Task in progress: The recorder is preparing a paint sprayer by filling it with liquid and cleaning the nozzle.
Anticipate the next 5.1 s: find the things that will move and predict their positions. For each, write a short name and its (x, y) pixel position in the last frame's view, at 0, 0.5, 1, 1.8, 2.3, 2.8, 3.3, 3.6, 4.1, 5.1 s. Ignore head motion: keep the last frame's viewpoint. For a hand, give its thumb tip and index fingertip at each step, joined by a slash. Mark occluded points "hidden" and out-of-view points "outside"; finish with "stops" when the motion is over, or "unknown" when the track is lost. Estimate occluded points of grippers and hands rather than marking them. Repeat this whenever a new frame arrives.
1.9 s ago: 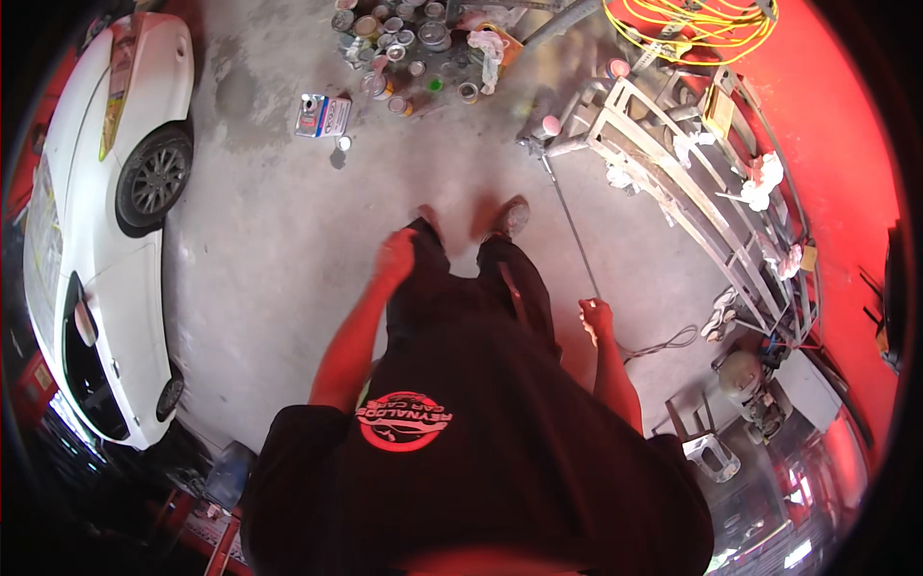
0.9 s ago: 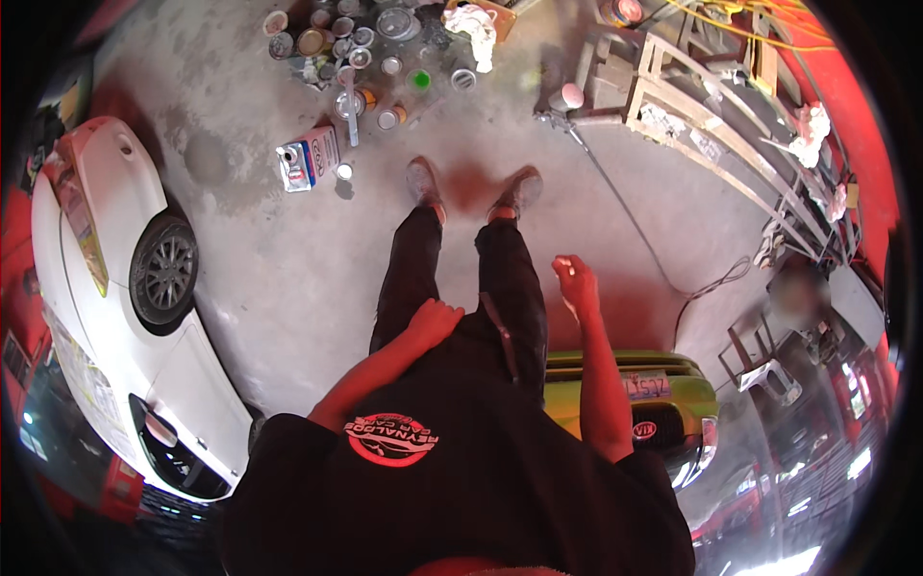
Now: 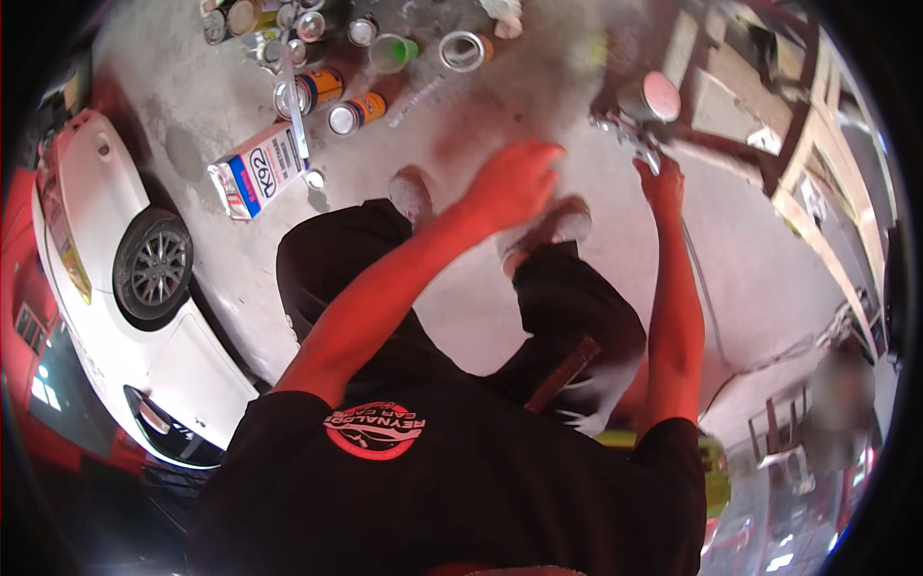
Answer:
metal paint spray gun with cup: (637, 127) (642, 126) (591, 169) (616, 156) (623, 167) (669, 195) (687, 209) (688, 215) (666, 203) (639, 184)
round spray gun cup lid: (660, 96) (655, 94) (614, 127) (516, 144) (511, 150) stops
small yellow and blue can: (464, 52) (464, 52) (464, 52) (464, 52) (463, 49) (608, 138) (614, 173) (618, 178) (586, 140) outside
left hand: (553, 176)/(559, 151) (642, 121)/(650, 81) (628, 152)/(629, 131) (529, 108)/(522, 107) (495, 63)/(442, 36) (607, 145)/(612, 118) (628, 182)/(643, 163) (630, 185)/(643, 171) (590, 155)/(586, 120) outside
right hand: (636, 159)/(658, 149) (630, 149)/(638, 140) (594, 187)/(603, 177) (611, 190)/(622, 176) (626, 210)/(638, 196) (670, 241)/(684, 218) (690, 252)/(699, 225) (692, 259)/(701, 231) (663, 249)/(678, 225) (627, 225)/(643, 204)

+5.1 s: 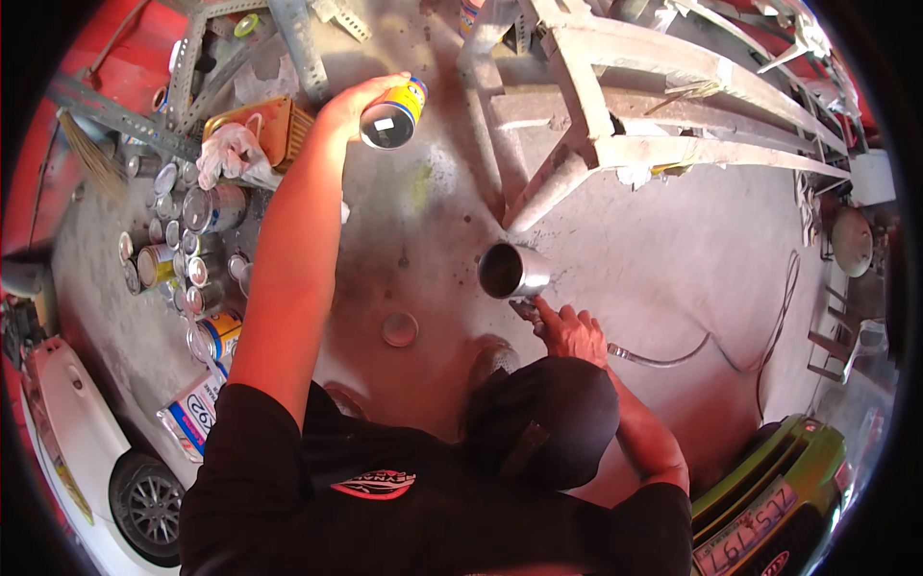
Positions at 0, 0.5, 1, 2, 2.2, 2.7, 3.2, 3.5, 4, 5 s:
metal paint spray gun with cup: (519, 285) (517, 289) (518, 282) (512, 282) (508, 283) (513, 286) (522, 295) (516, 293) (489, 267) (477, 278)
small yellow and blue can: (394, 114) (354, 162) (335, 151) (365, 178) (346, 198) (369, 132) (372, 142) stops
left hand: (403, 73)/(409, 89) (385, 157)/(388, 143) (373, 150)/(375, 136) (366, 193)/(365, 181) (373, 191)/(374, 175) (360, 158)/(393, 129) (424, 208)/(431, 186) (405, 298)/(406, 287) (152, 357)/(139, 342) (200, 425)/(172, 422)
right hand: (539, 332)/(540, 300) (540, 334)/(539, 303) (543, 328)/(540, 299) (541, 319)/(536, 296) (533, 331)/(532, 301) (528, 337)/(530, 305) (530, 339)/(531, 308) (530, 335)/(536, 313) (520, 258)/(518, 270) (497, 323)/(494, 298)

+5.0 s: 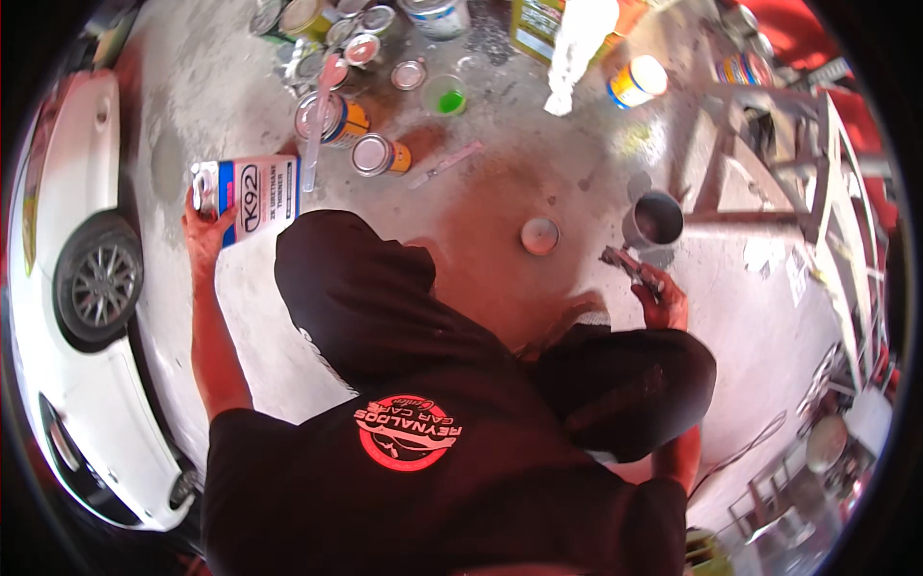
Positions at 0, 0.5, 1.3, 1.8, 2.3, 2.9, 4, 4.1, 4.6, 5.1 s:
metal paint spray gun with cup: (645, 242) (661, 235) (731, 232) (698, 224) (681, 229) (662, 225) (662, 256) (662, 262) (662, 282) (651, 285)
rectangular K92 thinner can: (245, 194) (217, 218) (491, 130) (611, 219) (594, 224) (567, 218) (583, 172) (579, 155) (572, 109) (578, 109)
left hand: (234, 207)/(200, 187) (198, 225)/(164, 202) (421, 166)/(463, 41) (577, 242)/(631, 184) (587, 238)/(635, 196) (586, 233)/(616, 200) (557, 195)/(608, 142) (552, 183)/(599, 124) (544, 132)/(582, 70) (562, 140)/(587, 68)
right hand: (635, 288)/(646, 267) (654, 288)/(664, 262) (709, 292)/(731, 262) (708, 287)/(709, 253) (696, 285)/(696, 253) (678, 284)/(672, 250) (640, 297)/(655, 277) (635, 298)/(650, 282) (629, 299)/(639, 295) (617, 298)/(632, 293)

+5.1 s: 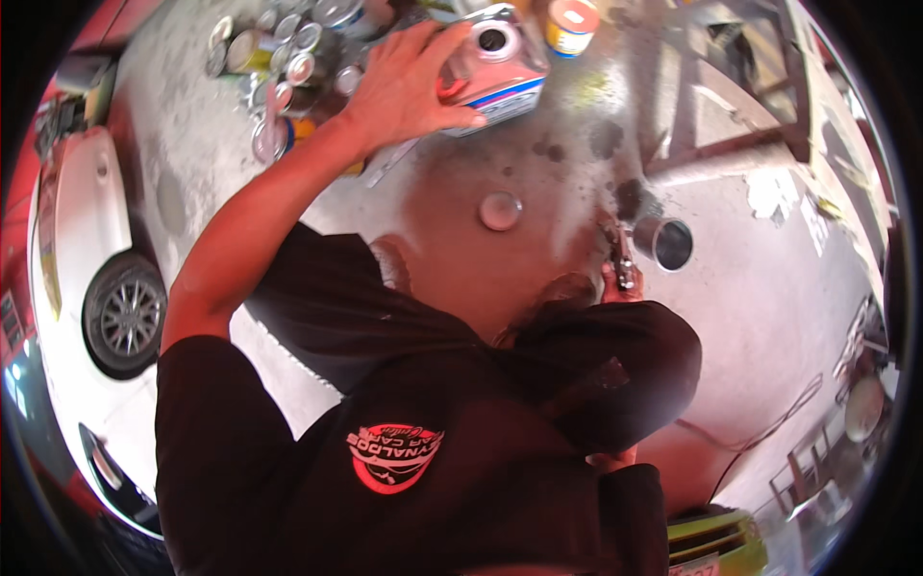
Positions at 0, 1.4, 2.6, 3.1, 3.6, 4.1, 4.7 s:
metal paint spray gun with cup: (642, 248) (761, 312) (734, 289) (707, 279) (694, 273) (704, 287) (726, 279)
rectangular K92 thinner can: (487, 72) (463, 80) stops
left hand: (466, 109)/(465, 27) (389, 23)/outside (595, 251)/(605, 235) (629, 263)/(639, 244) (593, 220)/(598, 201) (594, 248)/(602, 232) (644, 303)/(643, 305)
right hand: (605, 266)/(622, 259) (729, 297)/(724, 296) (698, 276)/(723, 271) (663, 276)/(679, 276) (653, 349)/(645, 342) (662, 352)/(650, 339) (706, 264)/(693, 262)

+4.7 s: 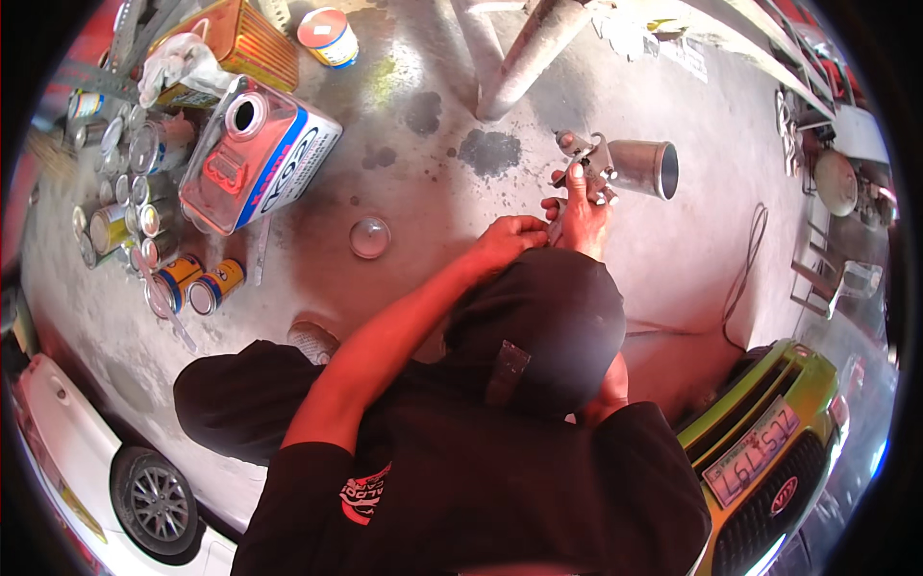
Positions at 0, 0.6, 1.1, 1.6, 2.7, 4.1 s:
left hand: (545, 236)/(549, 237) (548, 235)/(554, 238) (551, 236)/(555, 238) (553, 233)/(556, 235) (528, 220)/(532, 205) (517, 225)/(523, 212)
right hand: (579, 164)/(569, 169) (579, 161)/(573, 170) (578, 160)/(572, 172) (577, 157)/(575, 169) (584, 160)/(579, 178) (589, 168)/(584, 181)

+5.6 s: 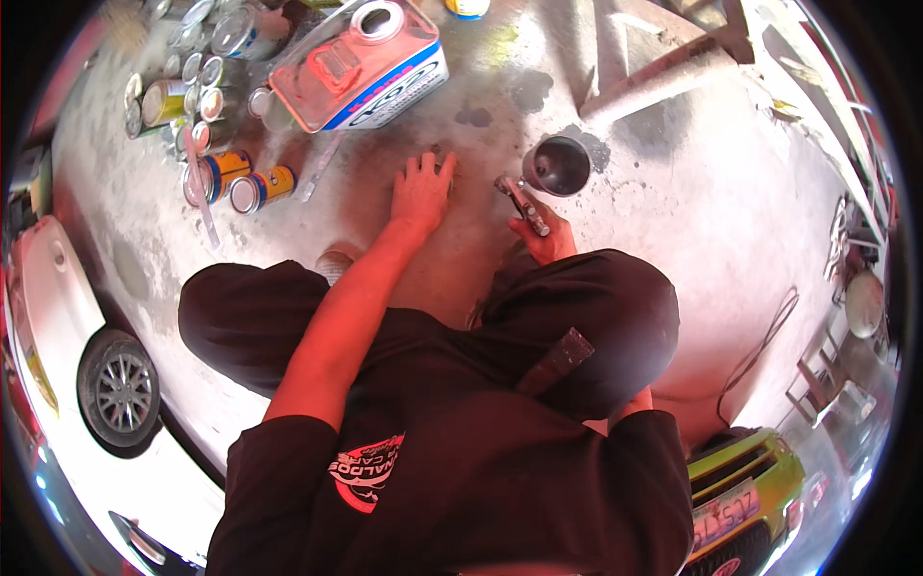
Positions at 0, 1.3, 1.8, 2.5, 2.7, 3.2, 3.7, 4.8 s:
metal paint spray gun with cup: (539, 187) (524, 173) stops
rectangular K92 thinner can: (358, 66) (358, 66) (358, 66) (375, 66) (363, 69) (350, 90) (315, 103) (358, 84)
white rag: hidden outside outside outside outside outside outside (426, 31)
right hand: (515, 222)/(526, 187) (571, 89)/(572, 43) outside outside outside outside outside (411, 12)/outside

